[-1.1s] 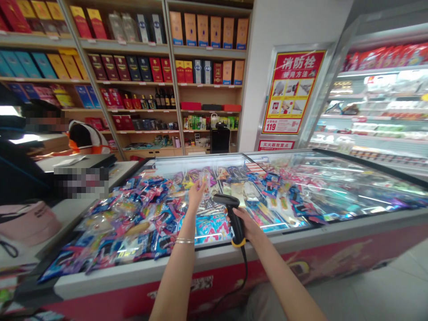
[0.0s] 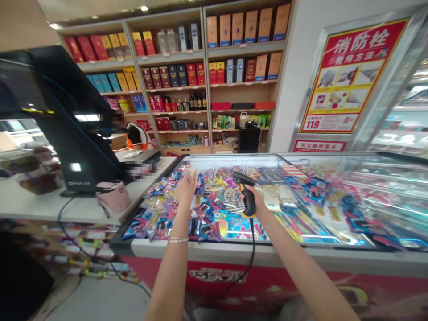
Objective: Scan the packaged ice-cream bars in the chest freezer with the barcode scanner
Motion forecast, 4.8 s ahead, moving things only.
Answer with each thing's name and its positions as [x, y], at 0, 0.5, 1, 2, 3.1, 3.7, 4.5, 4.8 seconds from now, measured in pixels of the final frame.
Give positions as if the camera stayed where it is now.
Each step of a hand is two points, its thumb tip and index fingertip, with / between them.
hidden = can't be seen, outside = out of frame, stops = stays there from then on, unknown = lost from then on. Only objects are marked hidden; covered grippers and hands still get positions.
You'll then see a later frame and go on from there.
black and yellow barcode scanner: [247, 193] [229, 199] [229, 200] [263, 202] [363, 220] [356, 220] [287, 204] [287, 207]
blue and pink wrapped bar: hidden hidden hidden hidden [316, 193] [294, 188] [243, 180] [245, 181]
left hand: [195, 177]/[190, 175] [188, 187]/[185, 181] [188, 189]/[187, 182] [188, 177]/[182, 180] [324, 203]/[312, 192] [299, 192]/[292, 186] [245, 182]/[241, 177] [250, 185]/[246, 182]
right hand: [245, 185]/[241, 184] [224, 195]/[224, 196] [226, 193]/[224, 193] [262, 193]/[257, 192] [365, 210]/[358, 209] [356, 209]/[351, 209] [289, 196]/[283, 194] [286, 195]/[277, 194]

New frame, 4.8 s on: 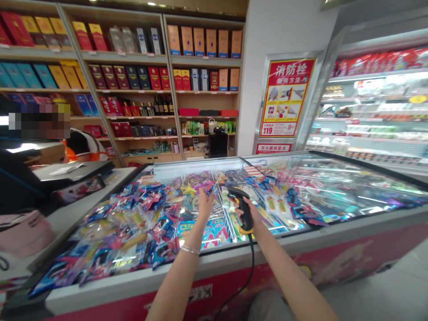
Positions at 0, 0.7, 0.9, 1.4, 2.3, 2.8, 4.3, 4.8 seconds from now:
black and yellow barcode scanner: [243, 209] [244, 209] [244, 208] [232, 204] [185, 210] [194, 207] [303, 209] [292, 203]
blue and pink wrapped bar: [207, 188] [209, 188] [209, 188] [181, 185] hidden hidden hidden hidden
yellow bar in clear wrapper: [272, 204] [272, 204] [272, 204] [272, 204] [272, 204] [272, 204] [272, 204] [244, 190]
left hand: [212, 191]/[209, 188] [214, 193]/[210, 190] [214, 193]/[210, 189] [184, 188]/[180, 179] [133, 208]/[128, 203] [132, 203]/[119, 198] [274, 208]/[264, 202] [245, 196]/[242, 188]
right hand: [242, 197]/[235, 197] [243, 197]/[235, 198] [243, 198]/[235, 199] [233, 195]/[227, 193] [180, 202]/[176, 208] [191, 203]/[191, 201] [300, 200]/[298, 202] [289, 193]/[288, 194]

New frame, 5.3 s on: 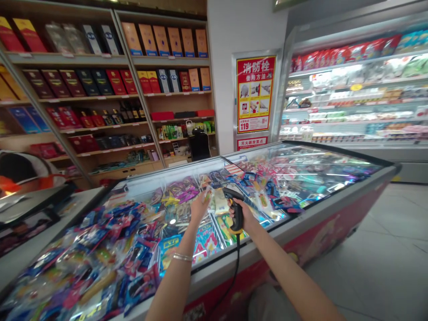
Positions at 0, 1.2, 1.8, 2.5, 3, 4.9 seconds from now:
black and yellow barcode scanner: [236, 209] [210, 226] [179, 245] [180, 241] [193, 234] [277, 202]
yellow bar in clear wrapper: [206, 192] [136, 229] hidden hidden hidden hidden
left hand: [209, 198]/[207, 190] [140, 235]/[129, 217] [107, 258]/[109, 243] [105, 257]/[111, 246] [114, 246]/[112, 240] [234, 186]/[229, 182]
right hand: [233, 199]/[232, 201] [204, 218]/[205, 217] [171, 234]/[171, 239] [176, 229]/[175, 234] [189, 218]/[187, 223] [274, 193]/[271, 196]

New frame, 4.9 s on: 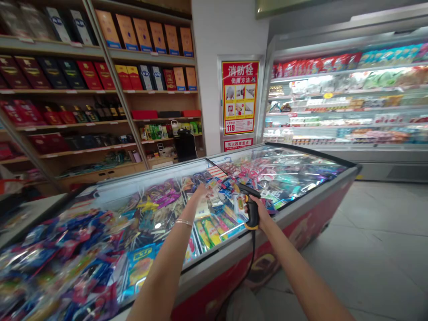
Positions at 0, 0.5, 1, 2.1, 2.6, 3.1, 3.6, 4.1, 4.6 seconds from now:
black and yellow barcode scanner: [251, 205] [203, 221] [200, 226] [200, 224] [201, 219] [141, 230] [127, 244] [130, 243] [141, 241]
yellow bar in clear wrapper: [211, 185] [171, 197] [172, 196] [171, 195] [164, 191] [42, 235] [27, 259] hidden hidden
left hand: [212, 190]/[208, 186] [177, 207]/[167, 191] [174, 208]/[172, 192] [174, 209]/[171, 190] [167, 203]/[163, 186] [62, 244]/[40, 227] [46, 267]/[35, 251] [57, 254]/[39, 242] [27, 265]/[12, 257]
right hand: [249, 196]/[246, 199] [201, 209]/[196, 213] [198, 214]/[194, 220] [199, 212]/[194, 216] [201, 210]/[195, 215] [142, 216]/[134, 220] [121, 236]/[115, 241] [126, 230]/[120, 236] [133, 231]/[133, 234]

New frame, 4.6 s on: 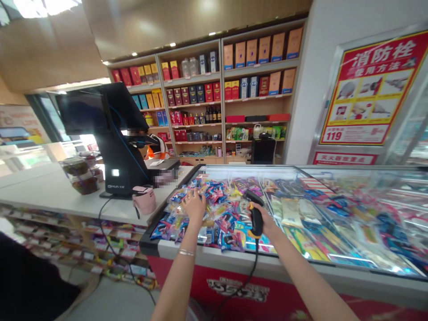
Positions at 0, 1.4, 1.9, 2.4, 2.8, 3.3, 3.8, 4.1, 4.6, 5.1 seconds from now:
black and yellow barcode scanner: [255, 212] outside [425, 252] [412, 249] [322, 218] [302, 219] [303, 217] [304, 218] [287, 212] [250, 212]
blue and pink wrapped bar: hidden [339, 203] [339, 204] [313, 201] [268, 193] [259, 191] [262, 194] [260, 194] [236, 187] hidden
left hand: [202, 195]/[196, 188] [348, 208]/[325, 200] [345, 213]/[329, 203] [315, 208]/[306, 196] [272, 197]/[265, 189] [266, 194]/[261, 194] [266, 196]/[260, 194] [264, 196]/[260, 194] [238, 184]/[233, 180] [213, 202]/[208, 193]
right hand: [250, 203]/[250, 205] [411, 235]/[413, 238] [409, 235]/[410, 237] [401, 233]/[407, 236] [324, 210]/[320, 207] [301, 207]/[294, 208] [304, 208]/[297, 210] [303, 208]/[298, 210] [287, 204]/[280, 201] [244, 205]/[243, 204]

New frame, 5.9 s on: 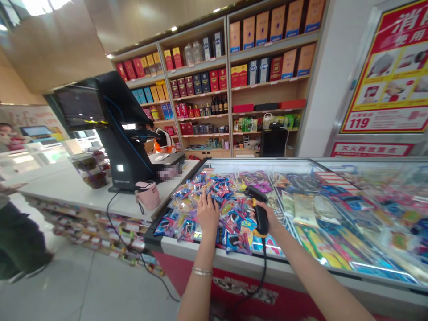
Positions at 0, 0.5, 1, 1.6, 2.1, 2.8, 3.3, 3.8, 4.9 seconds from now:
black and yellow barcode scanner: [259, 210] [341, 218] [402, 236] outside outside outside [341, 234] [318, 225] [272, 210]
blue and pink wrapped bar: hidden hidden hidden [358, 205] [363, 206] [343, 204] [274, 204] [261, 200] hidden
left hand: [214, 202]/[211, 192] [268, 194]/[259, 181] [346, 205]/[341, 194] [361, 212]/[354, 204] [367, 214]/[353, 194] [345, 214]/[331, 194] [275, 211]/[274, 196] [261, 206]/[260, 192] [217, 199]/[215, 188]
right hand: [255, 202]/[251, 202] [332, 206]/[328, 207] unknown

